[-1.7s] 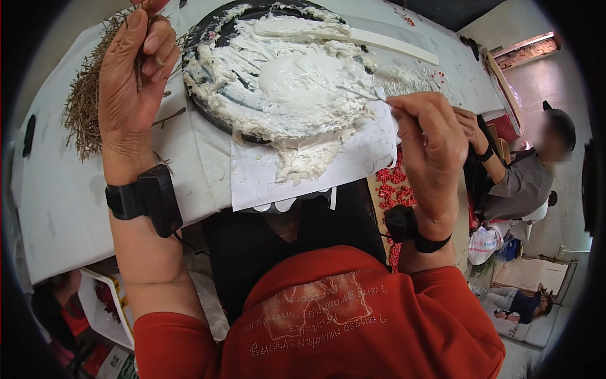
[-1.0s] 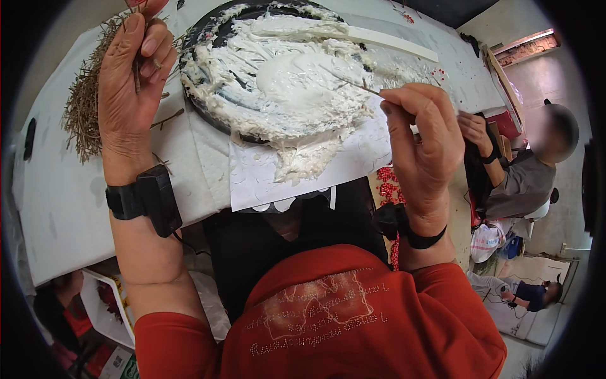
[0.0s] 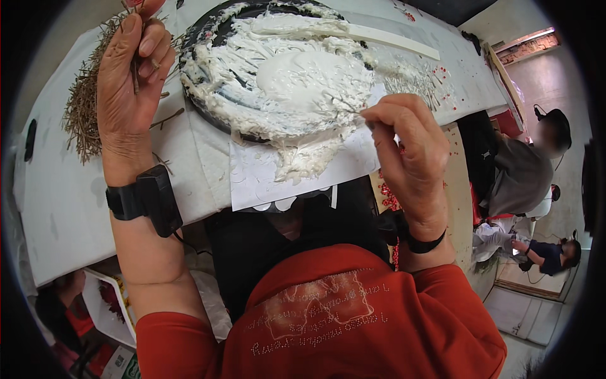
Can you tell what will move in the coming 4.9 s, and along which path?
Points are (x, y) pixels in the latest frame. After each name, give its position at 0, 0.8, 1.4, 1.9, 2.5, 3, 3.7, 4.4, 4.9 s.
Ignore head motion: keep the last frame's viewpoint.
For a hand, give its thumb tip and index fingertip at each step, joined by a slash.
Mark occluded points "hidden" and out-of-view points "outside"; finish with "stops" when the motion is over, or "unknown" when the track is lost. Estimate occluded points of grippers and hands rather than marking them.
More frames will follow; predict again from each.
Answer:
small branched twig: (347, 108) (369, 91) (431, 97) (454, 86) (436, 90) hidden hidden hidden hidden
small branched twig: hidden hidden hidden hidden hidden hidden (239, 91) (260, 88) (332, 78)
small bunch of brown twigs: (135, 57) (135, 58) (141, 51) (134, 47) (133, 50) (148, 33) (203, 56) (216, 53) (139, 50)
left hand: (129, 21)/outside (128, 21)/outside (121, 28)/(153, 6) (120, 31)/(147, 12) (120, 38)/(145, 21) (140, 19)/(178, 3) (211, 61)/(240, 54) (236, 58)/(242, 62) (126, 15)/(147, 37)
right hand: (380, 121)/(372, 113) (406, 115)/(402, 107) (454, 119)/(452, 110) (466, 101)/(468, 96) (449, 99)/(448, 98) (398, 91)/(393, 79) (252, 116)/(248, 91) (303, 101)/(288, 89) (381, 92)/(377, 82)

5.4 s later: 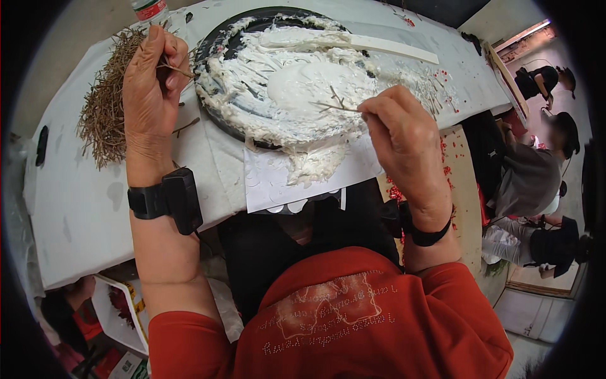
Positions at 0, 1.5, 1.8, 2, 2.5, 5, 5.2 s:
small branched twig: (338, 106) (354, 93) (352, 97) (353, 96) (362, 100) (346, 119) (355, 109)
right hand: (376, 112)/(370, 107) (391, 107)/(392, 101) (390, 107)/(391, 102) (391, 106)/(392, 102) (398, 106)/(399, 103) (383, 120)/(383, 117) (387, 118)/(388, 114)

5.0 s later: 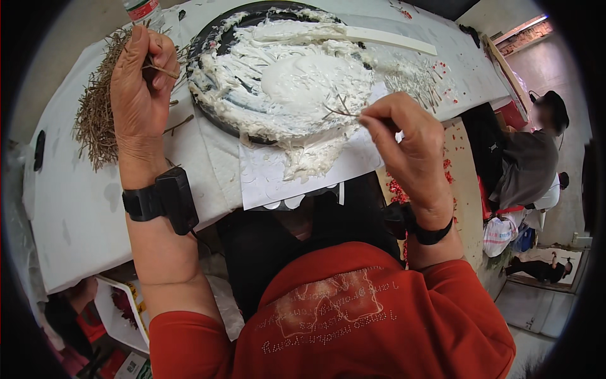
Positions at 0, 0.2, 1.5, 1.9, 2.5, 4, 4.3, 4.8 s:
small branched twig: (343, 112) (353, 101) (353, 92) (364, 84) (363, 86) (347, 92) (357, 90) (337, 104)
right hand: (381, 113)/(382, 110) (385, 110)/(386, 106) (387, 114)/(382, 110) (390, 109)/(395, 99) (385, 103)/(389, 101) (378, 111)/(371, 104) (384, 108)/(382, 101) (366, 121)/(359, 114)

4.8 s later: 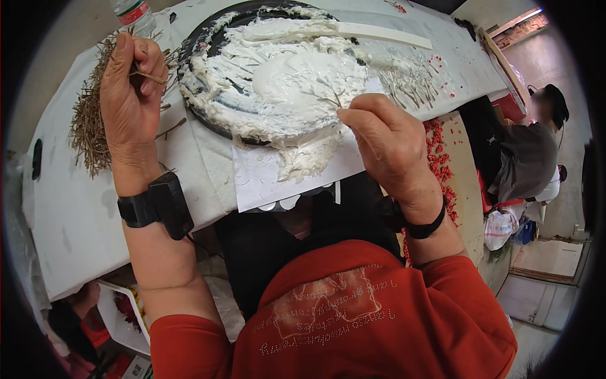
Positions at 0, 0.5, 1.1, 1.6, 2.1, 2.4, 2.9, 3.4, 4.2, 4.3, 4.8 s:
small branched twig: (329, 100) (340, 95) (454, 69) (442, 81) hidden hidden hidden hidden hidden hidden hidden
small branched twig: hidden hidden hidden hidden hidden (196, 82) (239, 88) (344, 85) (333, 92) (331, 94) (323, 99)
small bunch of brown twigs: (134, 70) (138, 70) (119, 83) (128, 81) (143, 65) (161, 57) (196, 71) (157, 70) (152, 71) (150, 73) (145, 74)
left hand: (120, 37)/(138, 59) (121, 36)/(136, 59) (121, 48)/(126, 72) (117, 53)/(123, 75) (132, 36)/(146, 58) (156, 44)/(185, 51) (178, 56)/(205, 53) (153, 39)/(180, 34) (146, 39)/(174, 33) (144, 39)/(173, 33) (139, 38)/(169, 33)
right hand: (359, 116)/(351, 110) (370, 110)/(365, 103) (469, 87)/(470, 83) (452, 88)/(452, 87) (453, 92)/(453, 85) (328, 111)/(316, 93) (290, 101)/(280, 91) (387, 96)/(380, 86) unknown

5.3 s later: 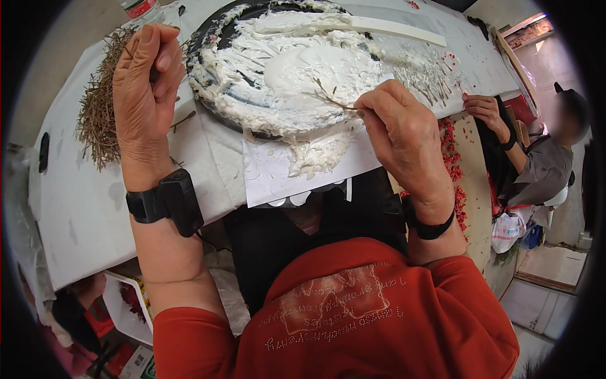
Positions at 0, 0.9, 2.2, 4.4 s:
small branched twig: (333, 100) (331, 96) (352, 97) (354, 74)
right hand: (373, 112)/(366, 105) (366, 115)/(362, 109) (392, 99)/(389, 95) (391, 79)/(394, 77)

